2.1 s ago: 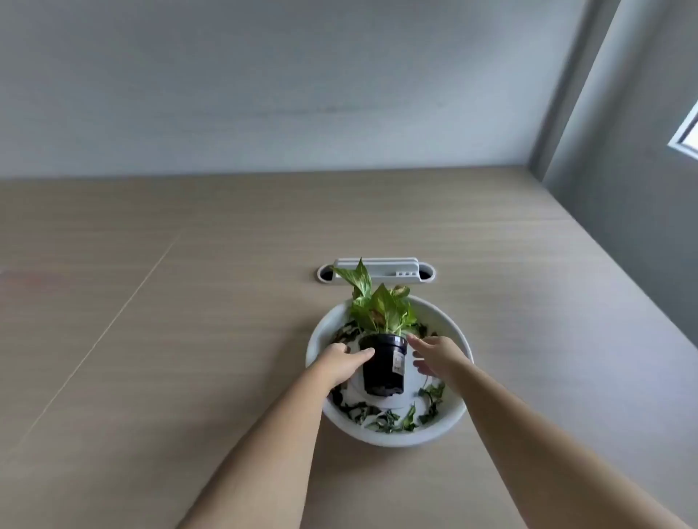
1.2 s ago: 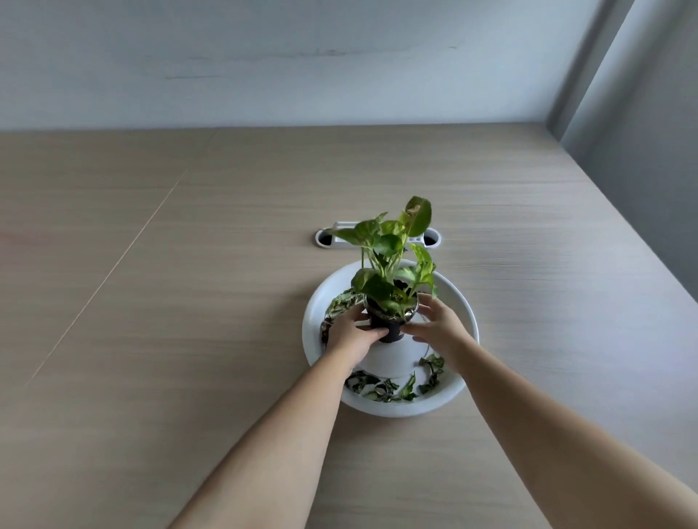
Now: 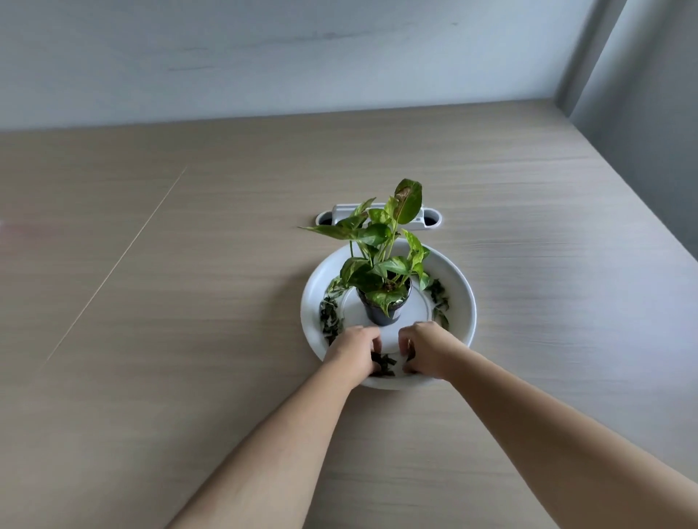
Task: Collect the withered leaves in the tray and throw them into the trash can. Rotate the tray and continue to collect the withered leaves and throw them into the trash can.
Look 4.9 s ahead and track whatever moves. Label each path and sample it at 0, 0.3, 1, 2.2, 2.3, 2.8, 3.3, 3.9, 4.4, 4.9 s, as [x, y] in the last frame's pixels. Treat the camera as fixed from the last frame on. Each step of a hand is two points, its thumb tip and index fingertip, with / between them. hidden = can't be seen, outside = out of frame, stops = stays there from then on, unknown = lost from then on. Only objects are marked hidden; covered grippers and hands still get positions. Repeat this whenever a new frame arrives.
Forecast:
bunch of withered leaves: [378, 362] [386, 362] [556, 394] outside hidden hidden hidden hidden hidden hidden
bunch of withered leaves: [410, 354] [415, 344] [652, 417] outside hidden hidden hidden hidden hidden hidden
bunch of withered leaves: [329, 322] [329, 322] [329, 322] [329, 322] [329, 322] [329, 322] [329, 322] [339, 326] [345, 334] [325, 320]
small withered leaf bits: hidden hidden [386, 366] [386, 366] [386, 366] [386, 366] [386, 366] [386, 366] [382, 361] [391, 338]
left hand: [359, 355]/[377, 351] [371, 356]/[383, 357] [543, 384]/[549, 379] outside outside outside [513, 518]/outside [338, 346]/[344, 319] [327, 334]/[336, 339] [324, 317]/[318, 311]
right hand: [407, 368]/[405, 354] [417, 350]/[408, 350] [643, 412]/[655, 411] outside outside outside outside [386, 366]/[390, 354] [391, 360]/[381, 366] [391, 341]/[391, 336]

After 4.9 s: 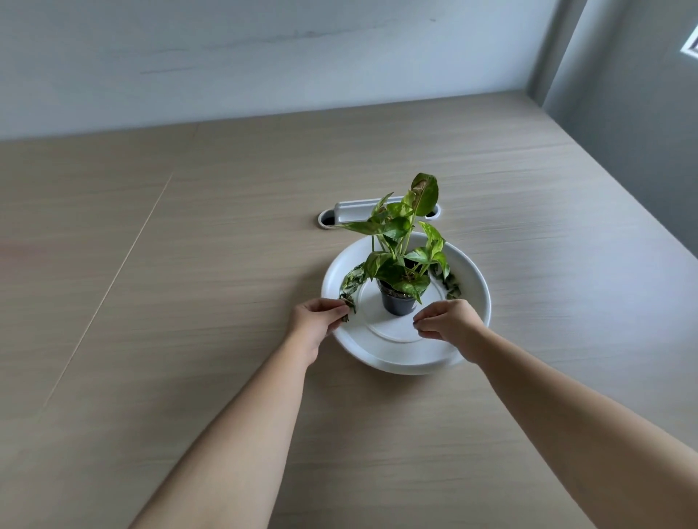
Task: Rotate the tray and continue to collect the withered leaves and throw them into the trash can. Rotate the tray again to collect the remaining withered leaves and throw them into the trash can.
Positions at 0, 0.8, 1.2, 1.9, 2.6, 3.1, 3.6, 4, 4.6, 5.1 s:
bunch of withered leaves: [345, 315] outside outside hidden hidden hidden hidden hidden hidden hidden
small withered leaf bits: [417, 325] outside outside hidden hidden hidden hidden hidden hidden hidden
left hand: [349, 311]/[344, 306] outside outside outside outside [470, 403]/[453, 382] [364, 363]/[356, 345] [353, 354]/[360, 319] [360, 355]/[367, 322] [388, 356]/[386, 339]
right hand: [416, 328]/[416, 323] outside outside outside outside [594, 414]/[572, 411] [439, 376]/[429, 360] [448, 360]/[429, 325] [446, 367]/[426, 337] [476, 319]/[451, 312]

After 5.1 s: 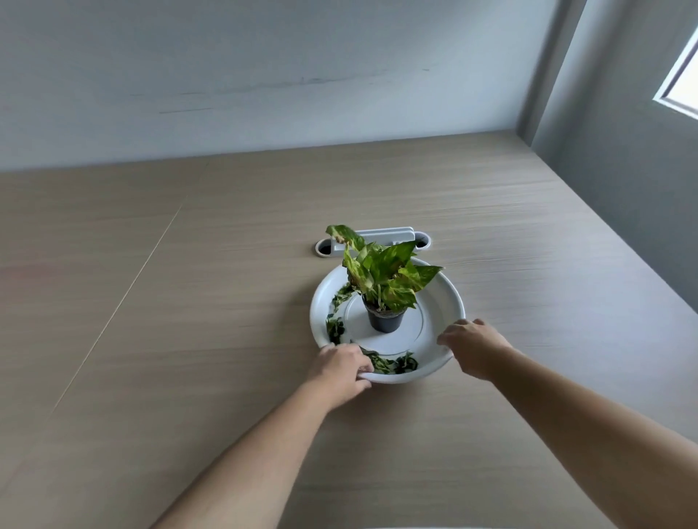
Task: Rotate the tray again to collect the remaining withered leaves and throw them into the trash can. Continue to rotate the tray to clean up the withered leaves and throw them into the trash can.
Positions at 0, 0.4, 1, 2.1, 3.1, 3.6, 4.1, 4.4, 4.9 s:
bunch of withered leaves: [376, 362] [376, 362] [381, 369] [635, 426] outside hidden hidden hidden hidden
bunch of withered leaves: [404, 363] [404, 363] [400, 367] outside outside hidden hidden hidden hidden
left hand: [373, 380]/[372, 364] [372, 375]/[360, 367] [361, 359]/[378, 361] [617, 420]/[635, 424] outside outside [672, 473]/[657, 452] [416, 408]/[412, 391] [347, 372]/[352, 359]
right hand: [457, 347]/[434, 340] [435, 364]/[413, 361] [412, 361]/[401, 364] outside outside outside outside [520, 414]/[502, 409] [411, 388]/[396, 371]

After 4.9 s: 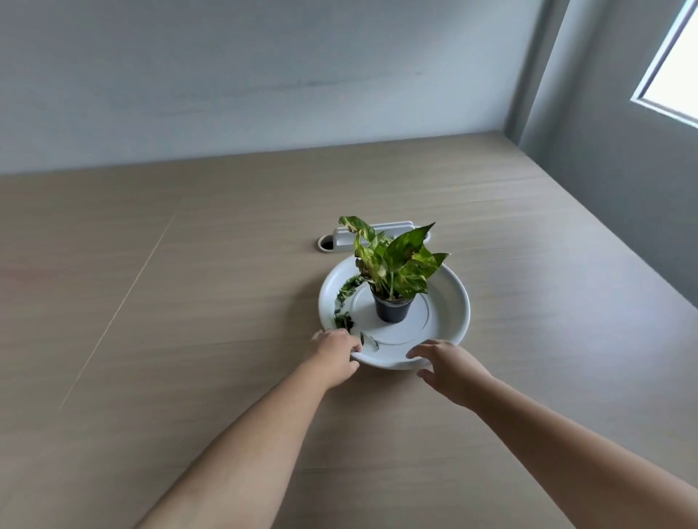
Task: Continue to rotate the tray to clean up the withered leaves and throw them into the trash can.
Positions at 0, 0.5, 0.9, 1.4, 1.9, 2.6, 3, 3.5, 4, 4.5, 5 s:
bunch of withered leaves: [342, 320] [342, 320] [342, 320] [398, 360] [387, 346] [365, 339] [398, 343] outside outside outside hidden
small withered leaf bits: [370, 342] [370, 342] [370, 342] [424, 341] [428, 333] [412, 344] [466, 326] outside hidden outside hidden
left hand: [358, 358]/[362, 346] [356, 359]/[357, 339] [406, 377]/[394, 363] [387, 354]/[396, 349] [385, 349]/[385, 345] [363, 343]/[362, 340] [398, 348]/[398, 344] outside outside outside outside
right hand: [422, 370]/[407, 355] [432, 375]/[417, 356] [478, 334]/[442, 330] [412, 362]/[421, 342] [431, 345]/[420, 350] [417, 353]/[408, 357] [455, 338]/[456, 333] outside outside outside outside

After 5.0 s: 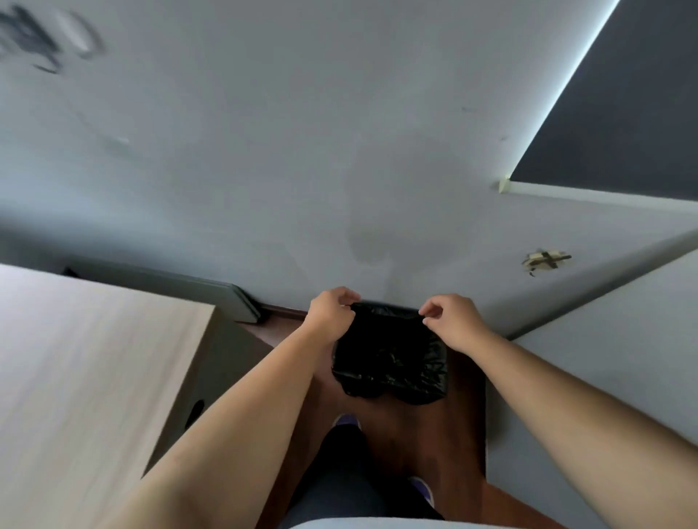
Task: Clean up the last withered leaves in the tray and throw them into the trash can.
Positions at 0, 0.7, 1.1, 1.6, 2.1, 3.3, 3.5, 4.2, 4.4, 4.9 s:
bunch of withered leaves: outside outside outside outside outside outside outside outside outside [312, 349]
bunch of withered leaves: hidden outside outside outside outside outside outside outside outside [370, 344]
left hand: [344, 312]/[358, 302] outside outside outside outside outside outside outside outside [308, 353]/[304, 354]
right hand: [426, 321]/[420, 319] [15, 521]/[15, 519] outside outside outside outside outside outside outside [389, 333]/[378, 334]

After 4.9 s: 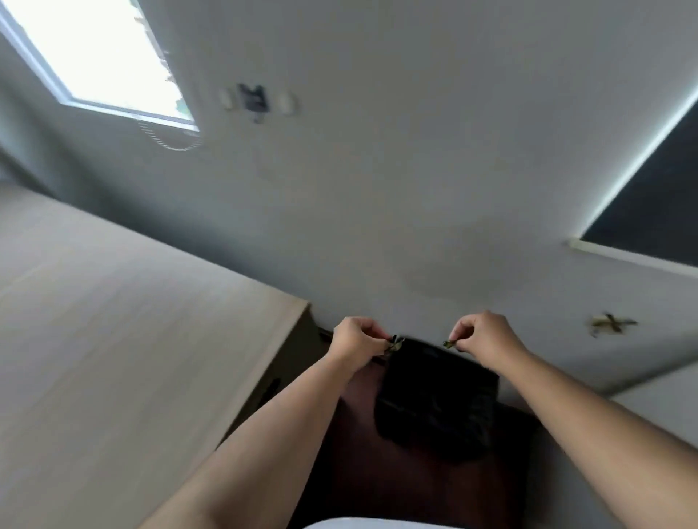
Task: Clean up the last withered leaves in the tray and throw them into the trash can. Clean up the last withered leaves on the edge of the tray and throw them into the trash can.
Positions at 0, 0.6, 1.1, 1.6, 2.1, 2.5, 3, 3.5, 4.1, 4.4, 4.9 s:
bunch of withered leaves: [394, 345] [445, 338] hidden hidden hidden hidden hidden hidden hidden hidden hidden
bunch of withered leaves: [449, 344] [470, 381] hidden hidden hidden hidden hidden hidden hidden hidden hidden
small dark leaf scrap: outside outside outside outside outside outside outside outside outside [54, 458] [369, 356]
small green leaf scrap: outside outside outside outside outside outside outside outside outside [135, 402] [439, 363]
left hand: [388, 349]/[388, 346] [430, 374]/[427, 371] [412, 349]/[408, 353] [177, 417]/[181, 418] outside outside outside outside outside [52, 463]/[42, 464] [368, 358]/[368, 354]
right hand: [459, 349]/[451, 346] [472, 391]/[470, 387] [461, 376]/[458, 375] [251, 374]/[249, 378] outside outside outside outside outside [144, 400]/[133, 407] [449, 368]/[440, 367]

